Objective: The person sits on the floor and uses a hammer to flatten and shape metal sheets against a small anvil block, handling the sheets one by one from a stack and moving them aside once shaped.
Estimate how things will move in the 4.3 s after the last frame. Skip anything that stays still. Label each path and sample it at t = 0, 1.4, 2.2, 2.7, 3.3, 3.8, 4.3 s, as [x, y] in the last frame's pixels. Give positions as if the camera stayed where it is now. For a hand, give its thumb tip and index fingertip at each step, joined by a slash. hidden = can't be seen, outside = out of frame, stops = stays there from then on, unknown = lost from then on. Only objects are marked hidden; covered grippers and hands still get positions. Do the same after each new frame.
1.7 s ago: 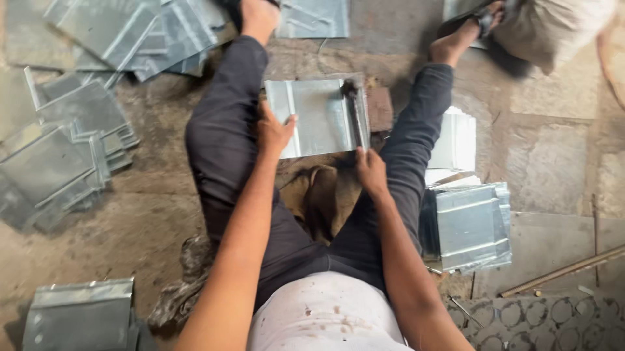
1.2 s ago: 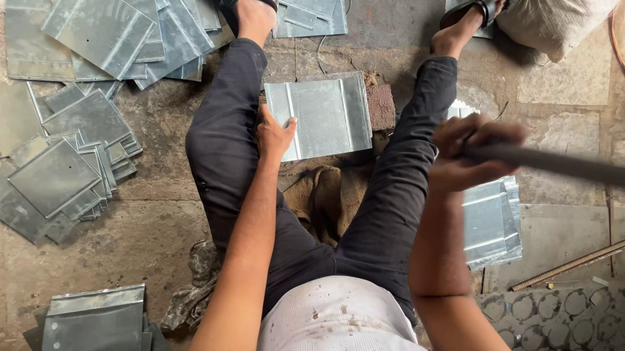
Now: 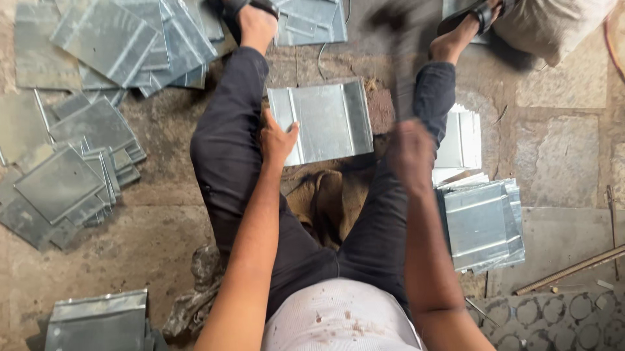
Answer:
ball-peen hammer: [403, 73] [395, 91] [392, 123] [392, 140] [391, 140] [392, 145] [392, 140]
ridged galvanized metal sheet: [320, 122] [318, 107] [323, 108] [321, 108] [319, 98] [315, 100] [306, 95]
left hand: [296, 123]/[266, 107] [295, 116]/[265, 102] [291, 109]/[268, 101] [284, 108]/[267, 102] [328, 158]/[324, 158] [293, 103]/[274, 97] [297, 106]/[263, 110]
right hand: [403, 125]/[395, 138] [400, 143]/[388, 151] [397, 152]/[384, 162] [377, 159]/[383, 166] [375, 159]/[380, 166] [377, 162]/[381, 169] [386, 159]/[380, 171]

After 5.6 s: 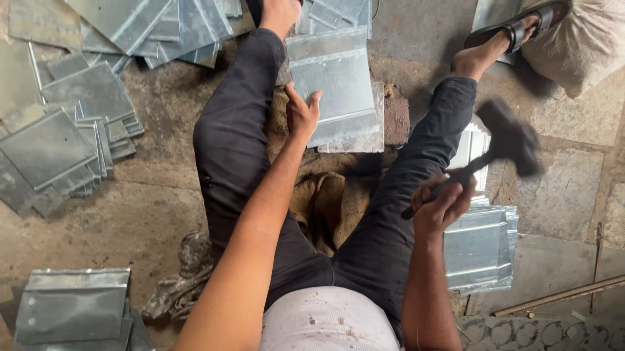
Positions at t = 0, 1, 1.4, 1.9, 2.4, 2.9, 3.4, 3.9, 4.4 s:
ball-peen hammer: [477, 164] [373, 157] [388, 149] [369, 157] [377, 151] [345, 160] [372, 146] [394, 170] [395, 160]
ridged galvanized metal sheet: [333, 88] [337, 82] [337, 83] [342, 83] [341, 79] [334, 80] [321, 81] [325, 111] [336, 118]
left hand: [319, 91]/[293, 83] [323, 87]/[296, 80] [323, 85]/[296, 77] [327, 87]/[302, 80] [327, 88]/[301, 81] [319, 83]/[296, 77] [305, 89]/[280, 83] [313, 115]/[279, 113] [315, 164]/[294, 143]
right hand: [445, 184]/[436, 176] [380, 169]/[377, 165] [386, 164]/[383, 159] [372, 171]/[374, 163] [372, 172]/[373, 163] [348, 171]/[353, 161] [373, 166]/[375, 159] [396, 176]/[387, 177] [385, 163]/[383, 167]

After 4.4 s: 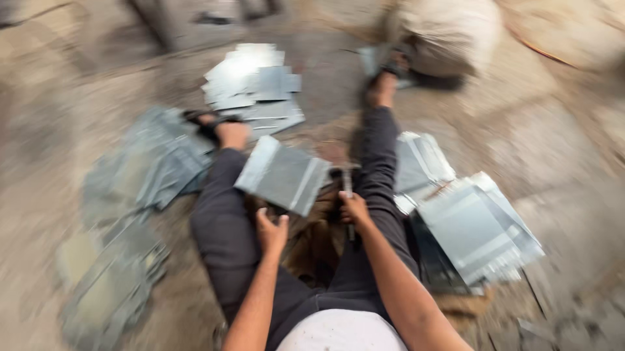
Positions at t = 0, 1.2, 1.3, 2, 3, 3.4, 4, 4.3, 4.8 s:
ball-peen hammer: [348, 187] [346, 186] [344, 186] [338, 182] [317, 187] [412, 180] [395, 137] [409, 144] [435, 158]
ridged galvanized metal sheet: [282, 175] [287, 177] [287, 171] [270, 166] [278, 161] stops
left hand: [284, 215]/[263, 206] [273, 129]/[251, 113] [271, 148]/[248, 131] [248, 172]/[238, 174] [258, 170]/[240, 169] stops
right hand: [340, 193]/[343, 197] [335, 200]/[341, 192] [334, 202]/[343, 191] [335, 196]/[343, 186] [324, 203]/[328, 215] [372, 197]/[360, 184] [382, 179]/[368, 178] [343, 199]/[341, 200] [374, 173]/[387, 172]

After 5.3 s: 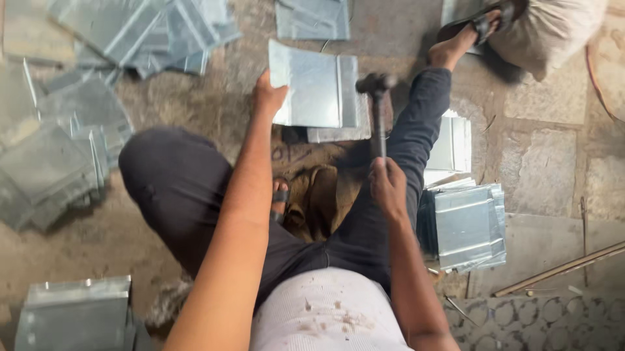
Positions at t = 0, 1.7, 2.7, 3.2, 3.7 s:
ball-peen hammer: [378, 127] [574, 218] [400, 127] [565, 187] [440, 90]
left hand: [291, 84]/[276, 69] [294, 86]/[271, 71] [293, 87]/[277, 71] [294, 92]/[279, 80] [290, 94]/[268, 79]
right hand: [381, 161]/[375, 171] [512, 213]/[512, 192] [394, 160]/[396, 162] [475, 182]/[455, 159] [417, 167]/[415, 154]

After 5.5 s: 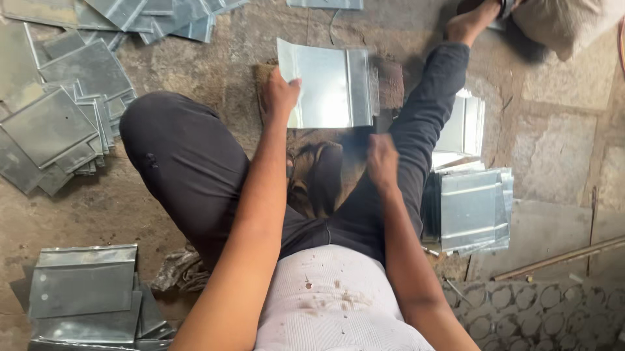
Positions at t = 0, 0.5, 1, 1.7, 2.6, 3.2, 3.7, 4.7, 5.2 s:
ball-peen hammer: [377, 109] [598, 161] [405, 74] [408, 75] [411, 81] [378, 95] [411, 90] [372, 96] [386, 97]
ridged galvanized metal sheet: [326, 87] [326, 92] [328, 88] [329, 90] [333, 109] [334, 102] [335, 97] [329, 84] [328, 78]
left hand: [300, 86]/[286, 75] [297, 85]/[275, 63] [296, 82]/[278, 60] [298, 85]/[280, 62] [303, 95]/[286, 72] [304, 88]/[288, 68] [302, 86]/[287, 68] [296, 74]/[282, 61] [298, 71]/[283, 56]
right hand: [386, 145]/[384, 149] [525, 171]/[501, 144] [409, 120]/[397, 131] [399, 122]/[391, 132] [417, 118]/[397, 131] [384, 117]/[378, 133] [399, 114]/[388, 121] [384, 123]/[381, 138] [390, 130]/[382, 143]

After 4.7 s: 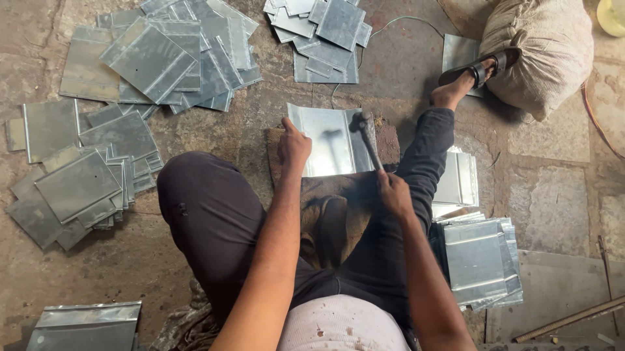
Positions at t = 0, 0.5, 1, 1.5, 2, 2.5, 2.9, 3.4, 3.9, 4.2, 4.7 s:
ball-peen hammer: [370, 149] [383, 150] [392, 163] [368, 167] [382, 159] [371, 175] [392, 181] [397, 189] [396, 193] [393, 188] [388, 187]
ridged galvanized metal sheet: [331, 140] [330, 136] [329, 134] [324, 133] [323, 128] [318, 126] [347, 120] [337, 147] [320, 143] [320, 132] [319, 135]
left hand: [302, 133]/[290, 124] [304, 131]/[291, 119] [301, 130]/[288, 119] [297, 130]/[284, 116] [294, 128]/[279, 116] [290, 123]/[274, 111] [336, 143]/[342, 136] [321, 182]/[323, 161] [305, 158]/[277, 164] [296, 138]/[278, 140] [306, 125]/[271, 129]
right hand: [383, 172]/[381, 186] [389, 178]/[382, 190] [388, 186]/[383, 194] [380, 185]/[379, 197] [392, 182]/[389, 195] [381, 196]/[375, 207] [397, 195]/[386, 209] [395, 200]/[388, 213] [392, 207]/[387, 219] [388, 210]/[387, 211] [379, 207]/[381, 206]

